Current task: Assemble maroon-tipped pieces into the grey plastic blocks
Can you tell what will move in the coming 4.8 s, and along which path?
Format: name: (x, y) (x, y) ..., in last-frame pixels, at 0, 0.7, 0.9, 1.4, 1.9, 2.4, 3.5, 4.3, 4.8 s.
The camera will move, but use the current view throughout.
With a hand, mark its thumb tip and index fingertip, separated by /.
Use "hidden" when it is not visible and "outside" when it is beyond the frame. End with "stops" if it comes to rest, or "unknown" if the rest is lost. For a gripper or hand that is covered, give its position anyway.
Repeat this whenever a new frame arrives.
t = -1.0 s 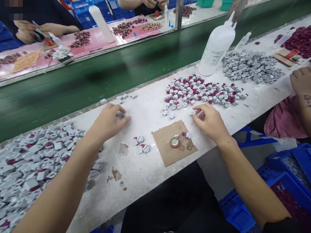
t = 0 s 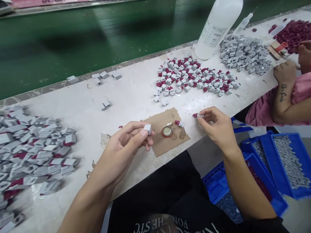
grey plastic block: (147, 129) (151, 141) (152, 143) (149, 147) (153, 147) (153, 150) (166, 130) (163, 143) (111, 140)
maroon-tipped grey piece: (198, 116) (195, 114) (192, 116) (176, 132) (172, 132) (173, 132) (180, 130) (169, 144) (118, 137)
left hand: (153, 128)/(153, 129) (158, 145)/(156, 137) (158, 143)/(156, 143) (156, 143)/(160, 141) (156, 148)/(155, 146) (155, 153)/(155, 149) (175, 134)/(172, 128) (170, 145)/(171, 142) (115, 140)/(113, 142)
right hand: (198, 118)/(199, 117) (194, 116)/(194, 114) (194, 119)/(192, 115) (180, 136)/(175, 132) (178, 136)/(173, 135) (179, 135)/(173, 134) (180, 134)/(183, 128) (169, 149)/(170, 147) (219, 96)/(222, 92)

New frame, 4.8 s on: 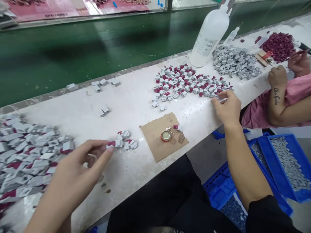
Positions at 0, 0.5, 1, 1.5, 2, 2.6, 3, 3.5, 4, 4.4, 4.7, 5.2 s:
grey plastic block: (110, 146) (116, 148) stops
grey plastic block: (105, 109) (105, 109) (101, 122) (143, 144) (152, 145) (166, 139) (166, 140) (160, 150) (103, 140) stops
maroon-tipped grey piece: (218, 98) (196, 120) (193, 119) (172, 139) (170, 138) (177, 138) (174, 140) (166, 150) (109, 138) stops
grey plastic block: hidden hidden hidden hidden hidden hidden hidden hidden hidden hidden (90, 91) (112, 100)
maroon-tipped grey piece: hidden hidden hidden hidden hidden hidden hidden hidden (211, 96) (193, 118) (193, 120) (189, 128)
small grey plastic block: (103, 113) (103, 113) (110, 116) stops
left hand: (114, 147)/(111, 148) (99, 120)/(96, 112) (110, 123)/(106, 124) (142, 141)/(150, 142) (155, 147)/(158, 144) (174, 141)/(172, 138) (174, 142)/(172, 139) (167, 151)/(168, 147) (107, 140)/(105, 141) (90, 114)/(85, 109) (98, 95)/(92, 90) (119, 100)/(117, 102)
right hand: (214, 100)/(217, 97) (197, 124)/(196, 121) (194, 122)/(195, 122) (178, 140)/(174, 141) (176, 139)/(171, 141) (179, 139)/(179, 135) (178, 141)/(175, 139) (170, 151)/(165, 151) (207, 97)/(210, 94) (196, 119)/(194, 117) (192, 123)/(192, 120) (186, 132)/(189, 125)

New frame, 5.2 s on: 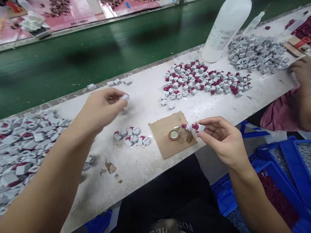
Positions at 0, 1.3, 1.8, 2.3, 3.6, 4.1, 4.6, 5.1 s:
grey plastic block: (124, 98) (158, 141) (162, 141) (176, 137) hidden (119, 147) stops
maroon-tipped grey piece: (198, 127) (183, 136) (182, 137) (187, 137) hidden (124, 148) stops
grey plastic block: (91, 86) (91, 86) (91, 86) (91, 86) (91, 86) (91, 86) (95, 88) (134, 135)
maroon-tipped grey piece: hidden hidden hidden hidden (229, 97) (215, 105) (201, 122) (201, 129)
left hand: (130, 98)/(129, 100) (163, 143)/(166, 140) (168, 145)/(168, 142) (183, 141)/(180, 137) unknown
right hand: (196, 131)/(199, 125) (184, 139)/(182, 137) (182, 140)/(181, 138) (187, 139)/(188, 138) (225, 99)/(225, 90) (213, 109)/(214, 108) (208, 127)/(203, 120) (204, 131)/(204, 131)

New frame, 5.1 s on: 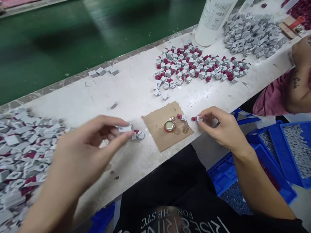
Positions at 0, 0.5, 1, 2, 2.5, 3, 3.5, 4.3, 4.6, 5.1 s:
grey plastic block: (125, 129) (150, 152) (162, 147) (164, 126) (170, 127) (167, 131) (142, 126) (95, 124) stops
maroon-tipped grey piece: (196, 118) (196, 119) (177, 127) (184, 123) (181, 127) (175, 132) (147, 127) (101, 121) stops
grey plastic block: hidden hidden hidden hidden hidden hidden hidden hidden (90, 80) (139, 131)
maroon-tipped grey piece: hidden hidden hidden hidden hidden hidden hidden (199, 95) (198, 103) (201, 109)
left hand: (137, 136)/(133, 130) (145, 155)/(152, 150) (163, 149)/(166, 145) (170, 129)/(169, 124) (175, 130)/(174, 126) (168, 136)/(173, 131) (145, 129)/(141, 123) (93, 92)/(88, 87) (101, 78)/(93, 72) (144, 130)/(140, 127)
right hand: (199, 120)/(200, 120) (199, 122)/(198, 121) (184, 130)/(179, 130) (185, 126)/(185, 125) (182, 130)/(182, 128) (174, 137)/(176, 134) (156, 121)/(153, 113) (195, 98)/(196, 95) (197, 106)/(193, 102) (205, 110)/(199, 110)

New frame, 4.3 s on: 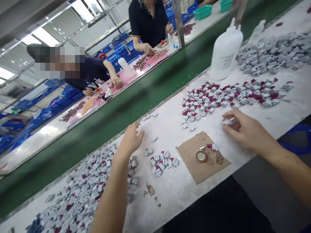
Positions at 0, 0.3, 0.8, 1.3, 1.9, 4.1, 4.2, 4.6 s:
grey plastic block: hidden (145, 122) (177, 159) (188, 163) (192, 162) hidden (150, 167) (150, 167)
maroon-tipped grey piece: (227, 122) (229, 129) (233, 135) (208, 157) (207, 158) hidden (152, 164) (152, 164)
maroon-tipped grey piece: hidden hidden hidden hidden hidden (248, 101) (253, 104) (224, 138)
left hand: (147, 129)/(144, 126) (150, 119)/(146, 116) (181, 159)/(178, 155) (191, 164)/(191, 162) (196, 164)/(195, 163) unknown
right hand: (223, 126)/(224, 121) (228, 132)/(223, 128) (239, 136)/(232, 137) (216, 158)/(210, 159) (214, 159)/(207, 161) (245, 105)/(241, 102) (245, 107)/(243, 106) (225, 138)/(223, 137)

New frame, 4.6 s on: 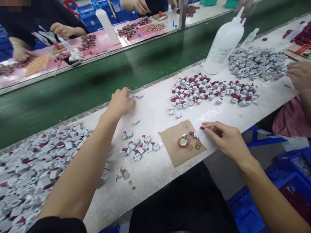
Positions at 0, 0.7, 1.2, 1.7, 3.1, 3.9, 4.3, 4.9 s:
grey plastic block: (130, 96) (158, 154) (163, 163) (172, 152) (176, 140) (183, 147) (182, 145) (180, 138)
maroon-tipped grey piece: (204, 128) (210, 119) (210, 116) (192, 143) (191, 142) (195, 138) (204, 135) (197, 137)
left hand: (134, 91)/(129, 96) (160, 156)/(160, 152) (164, 167)/(167, 161) (174, 155)/(175, 150) (183, 142)/(176, 133) (189, 147)/(190, 141) (189, 147)/(185, 144) (186, 139)/(183, 137)
right hand: (204, 128)/(203, 127) (213, 117)/(211, 117) (210, 119)/(208, 116) (195, 145)/(192, 142) (193, 143)/(193, 139) (196, 138)/(195, 136) (203, 136)/(198, 135) (200, 138)/(199, 136)

